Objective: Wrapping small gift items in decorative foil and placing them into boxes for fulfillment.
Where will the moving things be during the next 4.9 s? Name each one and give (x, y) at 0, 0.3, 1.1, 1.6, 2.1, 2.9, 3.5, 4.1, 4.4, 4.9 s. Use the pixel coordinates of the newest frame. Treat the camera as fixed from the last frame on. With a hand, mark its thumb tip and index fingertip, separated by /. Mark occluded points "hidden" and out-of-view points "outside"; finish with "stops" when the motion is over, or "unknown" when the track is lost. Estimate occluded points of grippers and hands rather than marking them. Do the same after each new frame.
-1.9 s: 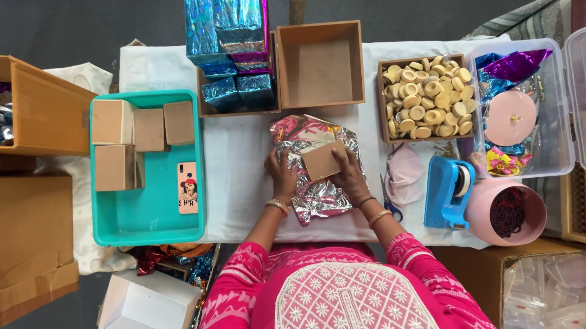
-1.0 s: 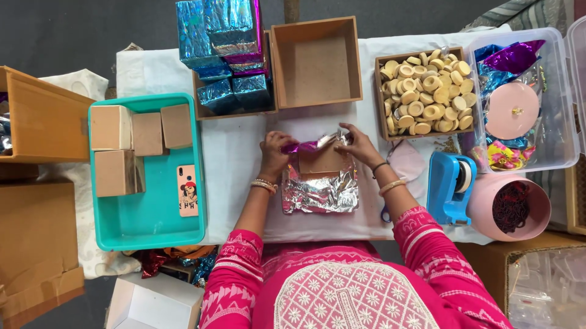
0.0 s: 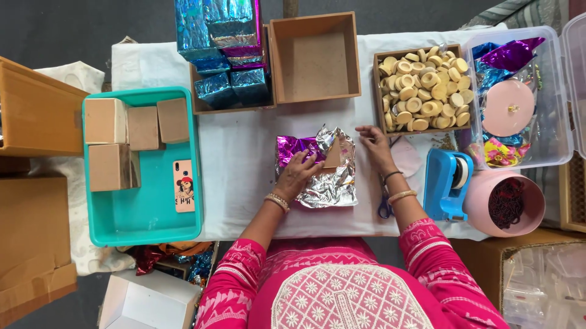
left hand: (311, 171)/(322, 160) (308, 173)/(320, 160) (308, 176)/(320, 152) (301, 170)/(314, 146) (302, 169)/(315, 145) (301, 167)/(312, 143) (308, 169)/(324, 154) (311, 171)/(324, 160) (310, 172)/(323, 162) (311, 158)/(311, 153)
right hand: (361, 138)/(358, 130) (337, 129)/(335, 124) (335, 125)/(344, 116) (329, 131)/(338, 129) (333, 127)/(338, 129) (342, 143)/(346, 139) (339, 142)/(334, 135) (361, 149)/(361, 146) (357, 153)/(353, 146) (322, 168)/(323, 160)

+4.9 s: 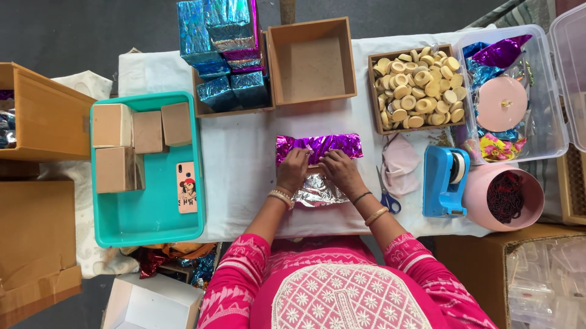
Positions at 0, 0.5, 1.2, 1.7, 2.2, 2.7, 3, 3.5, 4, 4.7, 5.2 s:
left hand: (310, 156)/(309, 152) (310, 152)/(308, 146) (310, 167)/(313, 149) (312, 152)/(314, 144) (293, 130)/(288, 124) (308, 168)/(291, 156) (303, 167)/(295, 158) (298, 170)/(295, 162) (299, 159)/(298, 139) (280, 153)/(282, 146) (286, 162)/(289, 150)
right hand: (320, 166)/(321, 158) (323, 167)/(322, 157) (328, 171)/(329, 166) (327, 165)/(341, 134) (326, 166)/(345, 150) (328, 169)/(340, 146) (328, 171)/(336, 147) (332, 164)/(337, 154) (344, 143)/(349, 135) (326, 152)/(330, 139) (330, 168)/(331, 163)

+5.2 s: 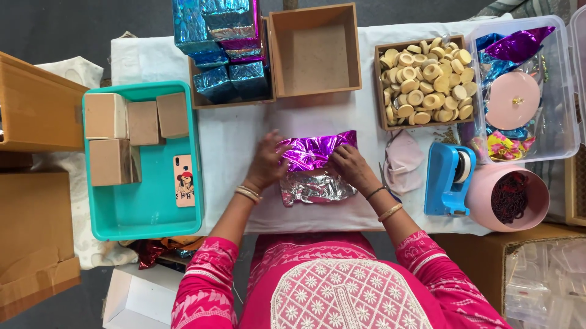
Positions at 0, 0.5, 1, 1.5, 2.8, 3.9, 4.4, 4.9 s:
left hand: (285, 158)/(288, 147) (307, 171)/(312, 162) (306, 170)/(312, 163) (307, 170)/(312, 162) (282, 136)/(261, 127) (328, 160)/(325, 136) (325, 162)/(326, 138) (321, 162)/(323, 137)
right hand: (331, 165)/(332, 159) (336, 171)/(336, 164) (351, 170)/(350, 164) (323, 168)/(318, 153) (321, 171)/(318, 155) (326, 163)/(322, 147) (345, 168)/(341, 159) (343, 203)/(337, 187)

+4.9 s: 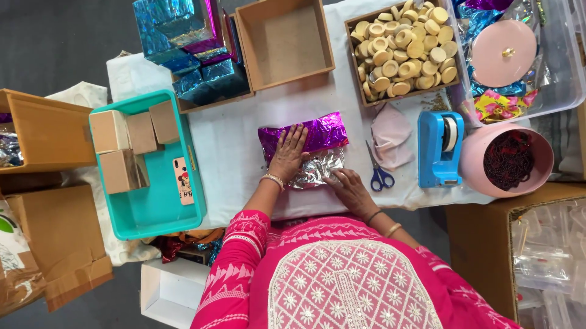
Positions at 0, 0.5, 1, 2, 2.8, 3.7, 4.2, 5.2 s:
left hand: (309, 152)/(306, 128) (310, 152)/(306, 128) (312, 154)/(308, 132) (286, 165)/(292, 153) (273, 140)/(270, 141) (311, 154)/(310, 145) stops
right hand: (335, 190)/(325, 175) (323, 173)/(320, 168) (317, 151)/(319, 148) (319, 149)/(323, 145) (320, 145)/(325, 139) (323, 143)/(325, 137) (335, 133)/(335, 128) (312, 146)/(309, 131)

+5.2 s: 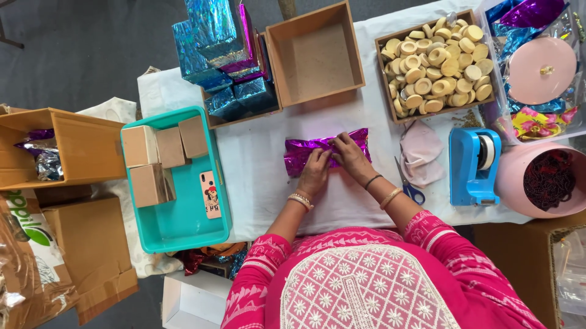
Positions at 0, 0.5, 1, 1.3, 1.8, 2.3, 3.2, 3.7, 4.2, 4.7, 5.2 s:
piece of clear tape: hidden hidden hidden hidden hidden hidden hidden (480, 190) (481, 191) (478, 203) (457, 209)
left hand: (329, 164)/(329, 150) (316, 157)/(307, 151) (312, 150)/(304, 150) (294, 150)/(291, 149) (322, 164)/(327, 147) stops
right hand: (334, 153)/(332, 139) (332, 153)/(333, 146) (330, 152)/(331, 146) (329, 152)/(332, 140) (331, 150)/(335, 138) (343, 145)/(347, 135) (504, 189)/(508, 189) (487, 186)/(491, 189) (484, 187)/(484, 186) (478, 202)/(487, 202) (456, 211)/(457, 211)

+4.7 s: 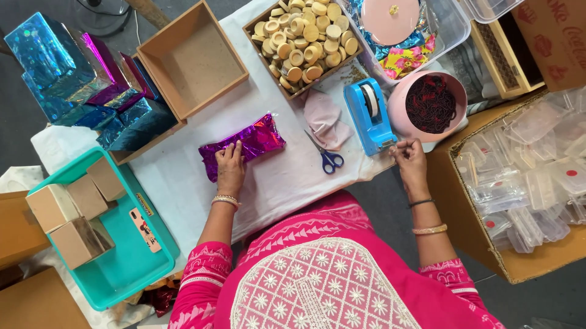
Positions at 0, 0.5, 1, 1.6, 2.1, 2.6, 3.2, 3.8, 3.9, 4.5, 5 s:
purple and silver foil sheet: (242, 146) (244, 148) (242, 152) (243, 151) (246, 152) (246, 150) (259, 154) (250, 147) (247, 146) (260, 150) (265, 149)
piece of clear tape: (392, 148) (383, 160) (267, 158) (242, 141) hidden hidden hidden hidden hidden hidden hidden
left hand: (243, 157)/(239, 140) (243, 159)/(240, 142) (244, 161)/(241, 143) (246, 161)/(242, 145) (248, 160)/(243, 144) (248, 159)/(242, 142) (255, 156)/(243, 142) (250, 154)/(246, 147) (245, 151)/(241, 144) (261, 159)/(251, 144) (270, 161)/(255, 143)
right hand: (391, 147)/(399, 145) (383, 162)/(384, 162) (271, 159)/(273, 154) (247, 142)/(246, 139) (253, 139)/(247, 126) (255, 125)/(254, 122) (278, 161)/(283, 154) (266, 147)/(262, 127) (276, 161)/(269, 137) (275, 139)/(267, 134) (272, 159)/(262, 134)

